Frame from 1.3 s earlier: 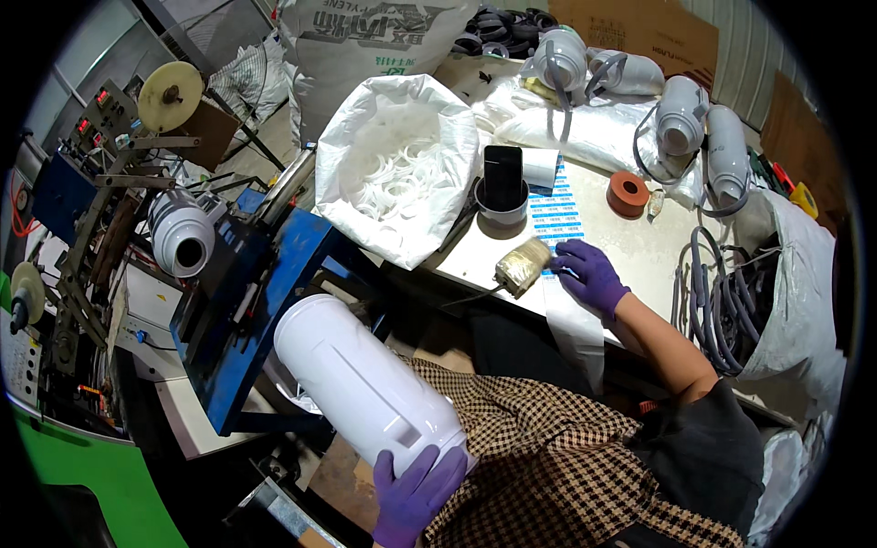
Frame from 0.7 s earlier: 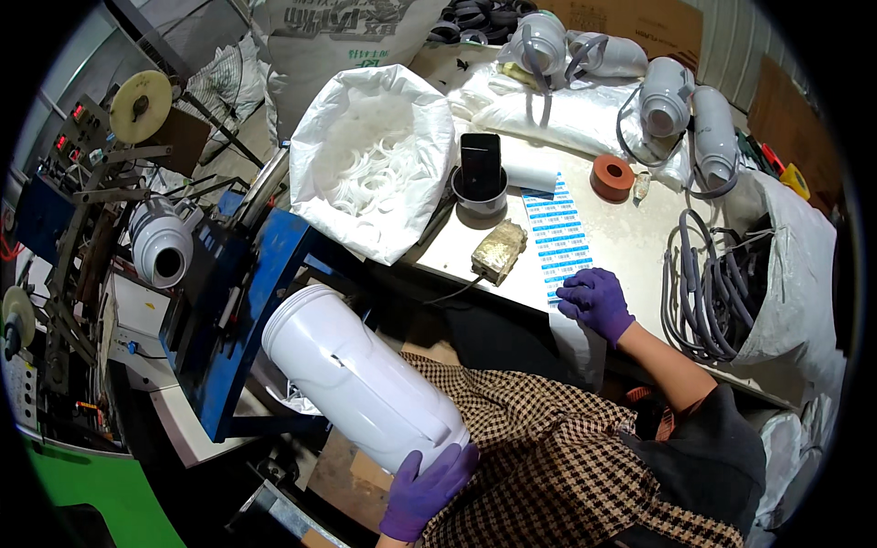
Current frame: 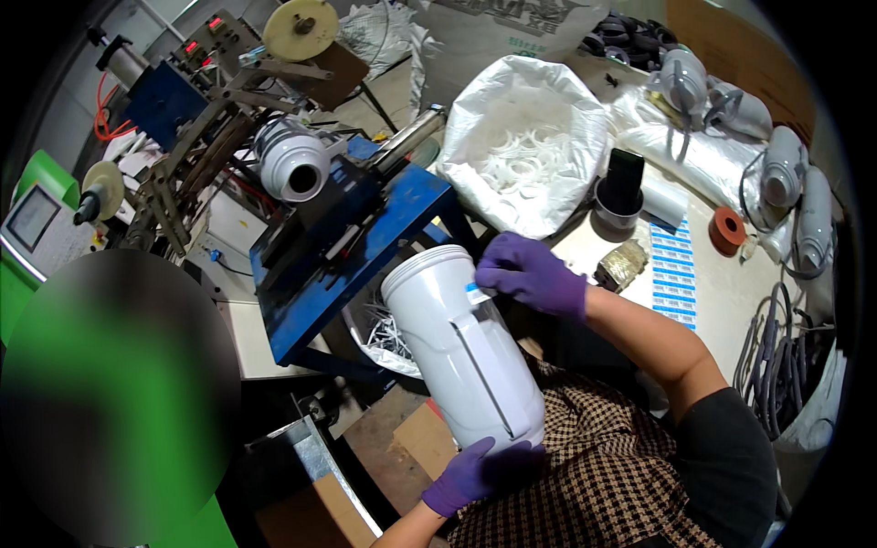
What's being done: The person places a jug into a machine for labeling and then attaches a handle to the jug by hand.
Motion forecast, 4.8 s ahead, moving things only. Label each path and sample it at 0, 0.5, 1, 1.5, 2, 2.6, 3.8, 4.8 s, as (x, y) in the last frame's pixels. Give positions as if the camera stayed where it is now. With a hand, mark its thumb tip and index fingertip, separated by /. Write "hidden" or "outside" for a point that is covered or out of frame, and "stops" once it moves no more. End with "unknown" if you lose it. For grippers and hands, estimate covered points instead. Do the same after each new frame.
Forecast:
white plastic jug with side grip: (463, 352) (443, 365) (315, 367) (306, 172) (295, 165) stops
white plastic jug with printed logo: (290, 159) (290, 159) (297, 161) (554, 361) (510, 344) (485, 352) (524, 374) (518, 393)
grey curved plastic handle: hidden hidden hidden hidden hidden hidden (458, 195) (634, 353)
small blue and white sticker: (476, 292) (448, 292) hidden hidden hidden hidden hidden hidden
left hand: (480, 437)/(524, 439) (473, 474)/(456, 453) (343, 467)/(309, 456) (337, 227)/(340, 200) (438, 221)/(450, 162) (427, 241)/(418, 233) (397, 289)/(429, 313) (520, 391)/(501, 378)
right hand: (486, 282)/(491, 280) (446, 280)/(445, 261) (335, 213)/(330, 187) (597, 280)/(599, 259) (555, 207)/(521, 189) (609, 255)/(606, 240) (529, 229)/(498, 222) (501, 302)/(436, 279)

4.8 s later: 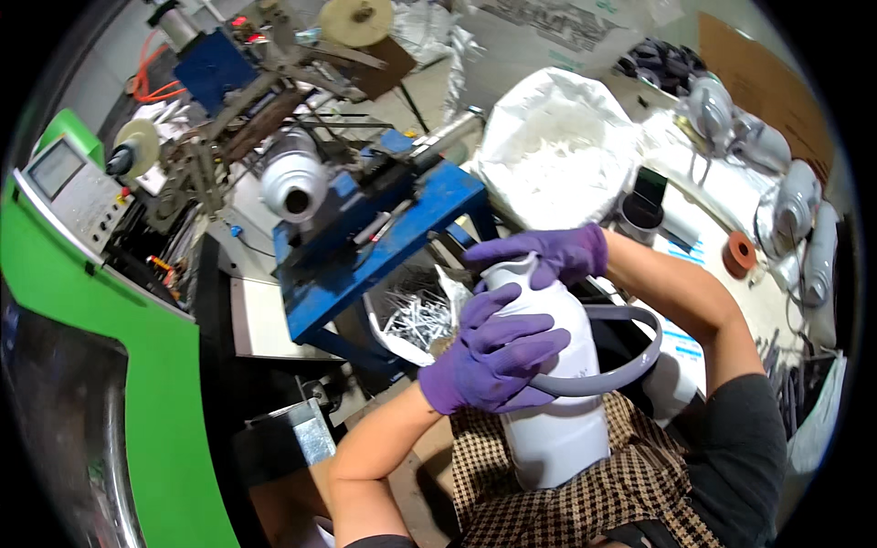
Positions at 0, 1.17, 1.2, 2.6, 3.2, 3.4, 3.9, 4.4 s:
white plastic jug with printed logo: (545, 377) (539, 384) (540, 383) (517, 344) (521, 320) (511, 320) (506, 315) (489, 310)
grey curved plastic handle: (652, 349) (604, 281) (602, 288) (479, 184) (504, 184) (490, 187) (495, 177) (482, 186)
left hand: (546, 376)/(530, 361) (535, 357)/(526, 318) (540, 365)/(528, 324) (229, 231)/(223, 232) (184, 215)/(175, 217) (175, 218)/(166, 226) (129, 135)/(104, 140) (132, 159)/(116, 172)
right hand: (535, 290)/(471, 265) (530, 309)/(457, 271) (522, 304)/(453, 270) (498, 261)/(476, 248) (507, 250)/(492, 242) (495, 254)/(479, 246) (492, 245)/(478, 236) (474, 247)/(463, 242)

